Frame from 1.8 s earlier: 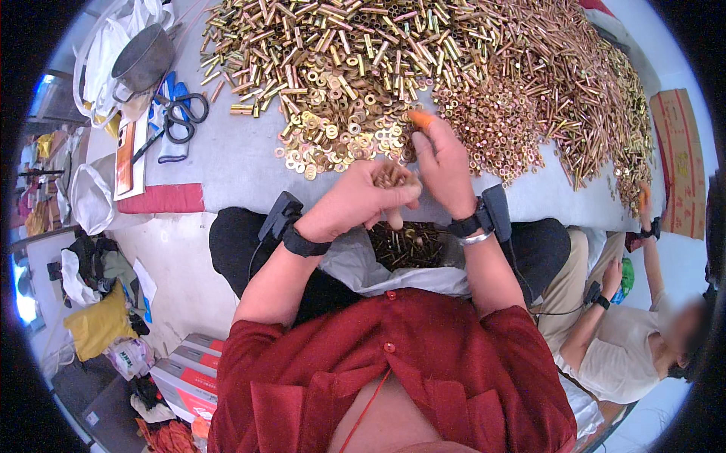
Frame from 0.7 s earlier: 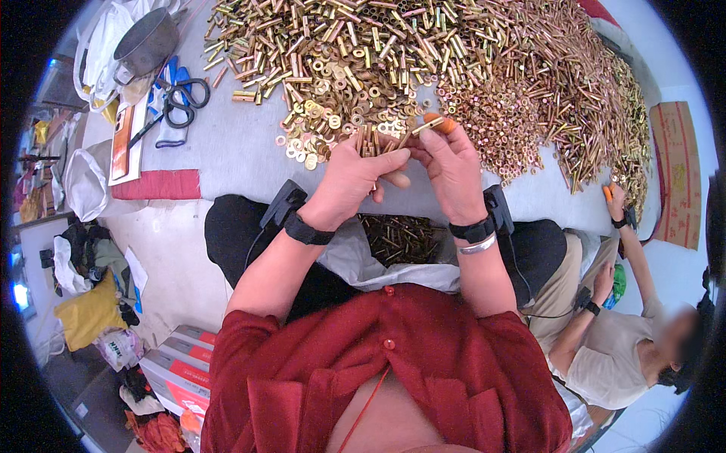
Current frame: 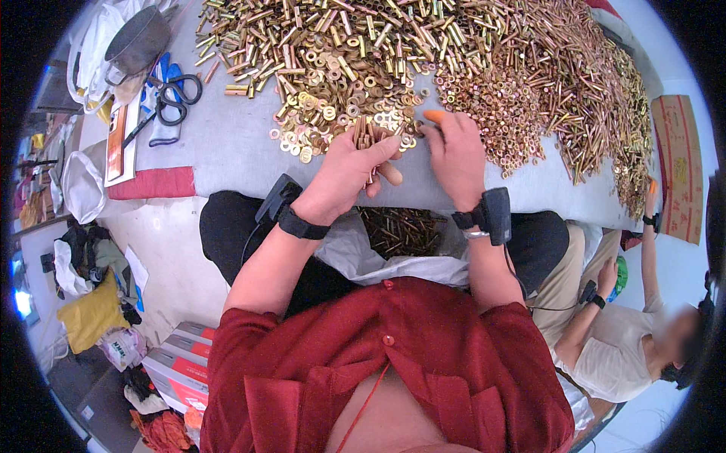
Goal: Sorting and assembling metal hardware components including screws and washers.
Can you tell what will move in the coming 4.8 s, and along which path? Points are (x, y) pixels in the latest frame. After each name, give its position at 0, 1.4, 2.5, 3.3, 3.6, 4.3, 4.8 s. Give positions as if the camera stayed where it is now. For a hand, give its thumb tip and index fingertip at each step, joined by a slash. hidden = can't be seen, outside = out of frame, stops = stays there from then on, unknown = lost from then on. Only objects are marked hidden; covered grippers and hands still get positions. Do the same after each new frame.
bunch of metal bolts: (366, 137) (380, 146) (382, 146) (379, 149) (369, 138) (385, 149) (396, 179)
brass-colored anchor sleeve: hidden (407, 148) (405, 145) (402, 146) (406, 148) (415, 152) (420, 188)
left hand: (398, 138)/(397, 142) (407, 151)/(406, 150) (407, 154)/(400, 148) (405, 157)/(403, 149) (399, 145)/(400, 145) (413, 157)/(411, 158) (412, 192)/(401, 184)
right hand: (428, 130)/(434, 119) (423, 146)/(426, 130) (424, 147)/(421, 135) (423, 143)/(417, 132) (476, 137)/(416, 128) (436, 148)/(419, 137) (443, 167)/(443, 155)

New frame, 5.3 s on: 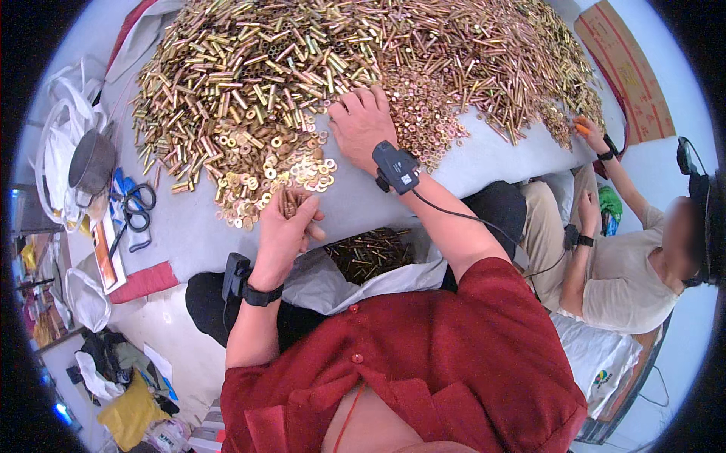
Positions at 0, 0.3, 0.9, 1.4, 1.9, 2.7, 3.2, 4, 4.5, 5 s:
bunch of metal bolts: (289, 204) (286, 200) (333, 117) (342, 107) (366, 101) (352, 105) (378, 103) (394, 121) (293, 183) (259, 183)
pile of hex nuts: (417, 122) (428, 120) (426, 124) (425, 124) (422, 136) (441, 114) (450, 109) (444, 120) (435, 124) (411, 127)
left hand: (313, 199)/(308, 199) (309, 195)/(306, 195) (336, 125)/(328, 125) (342, 121)/(339, 117) (372, 106)/(361, 108) (365, 114)/(358, 118) (388, 109)/(376, 106) (409, 127)/(401, 129) (297, 149)/(309, 146) (275, 164)/(285, 163)
right hand: (334, 124)/(335, 112) (360, 121)/(364, 112) (387, 119)/(392, 111) (396, 112)/(409, 95) (386, 97)/(392, 85) (393, 171)/(387, 151) (398, 148)/(394, 138) (431, 156)/(418, 133) (401, 114)/(397, 92) (343, 134)/(336, 115)

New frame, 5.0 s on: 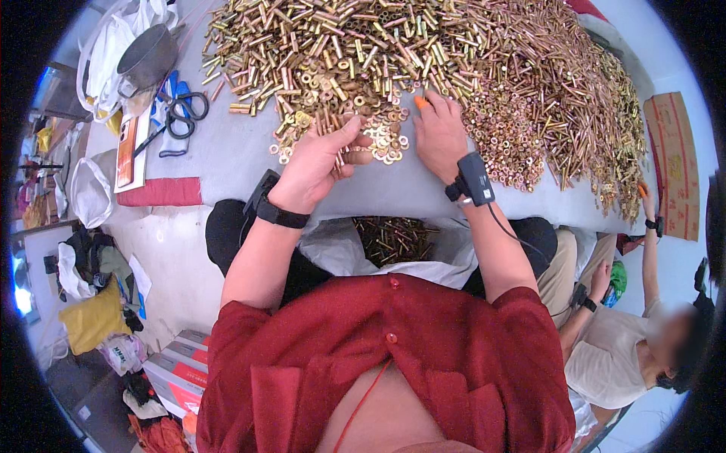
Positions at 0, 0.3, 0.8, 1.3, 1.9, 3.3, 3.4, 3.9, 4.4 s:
bunch of metal bolts: (330, 131) (335, 129) (342, 135) (344, 139) (338, 136) (321, 127) (320, 123) (324, 136) (321, 132)
left hand: (355, 120)/(362, 123) (361, 122)/(363, 126) (360, 122)/(363, 127) (372, 127)/(374, 134) (366, 127)/(370, 133) (347, 116)/(349, 116) (344, 114)/(346, 114) (348, 123)/(354, 130) (342, 122)/(346, 126)
right hand: (422, 119)/(421, 98) (387, 138)/(389, 112) (413, 159)/(416, 137) (440, 70)/(443, 53) (404, 146)/(416, 123) (385, 136)/(404, 110) (388, 136)/(407, 111) outside outside

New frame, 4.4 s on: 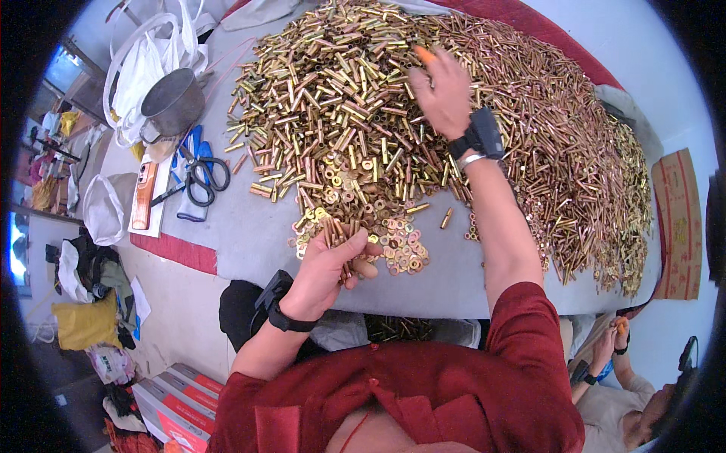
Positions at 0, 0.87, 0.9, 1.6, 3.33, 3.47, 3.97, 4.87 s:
bunch of metal bolts: (338, 238) (346, 240) (351, 239) (355, 238) (377, 267) (385, 268) (386, 275) (383, 265)
brass-colored anchor sleeve: hidden hidden hidden hidden (424, 259) (422, 270) (416, 282) (406, 271)
left hand: (359, 232)/(362, 233) (370, 237)/(372, 236) (373, 240)/(376, 239) (373, 237)/(380, 239) (403, 280)/(401, 272) (412, 288)/(405, 277) (413, 290)/(408, 285) (405, 274)/(409, 271)
right hand: (409, 74)/(419, 53) (431, 121)/(444, 113) (432, 124)/(445, 115) (438, 164)/(450, 143) (433, 263)/(434, 246) (434, 269)/(434, 253) (428, 279)/(422, 272) (417, 272)/(421, 263)

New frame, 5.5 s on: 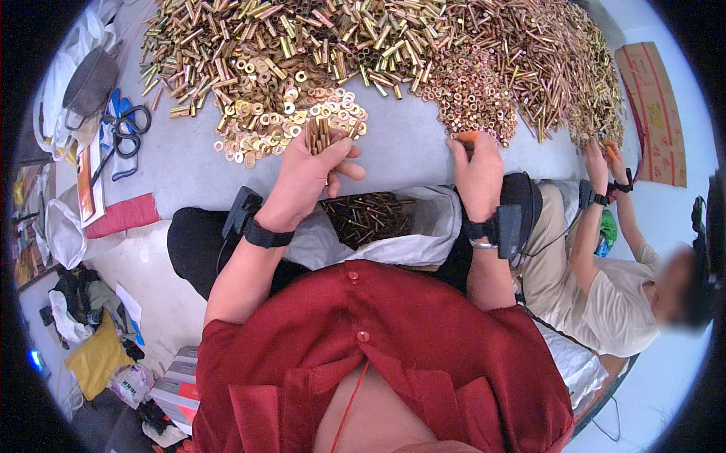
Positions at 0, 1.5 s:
bunch of metal bolts: (319, 136) (335, 139)
left hand: (346, 141)/(344, 137) (362, 148)/(361, 145)
right hand: (457, 141)/(464, 138) (384, 136)/(374, 123)

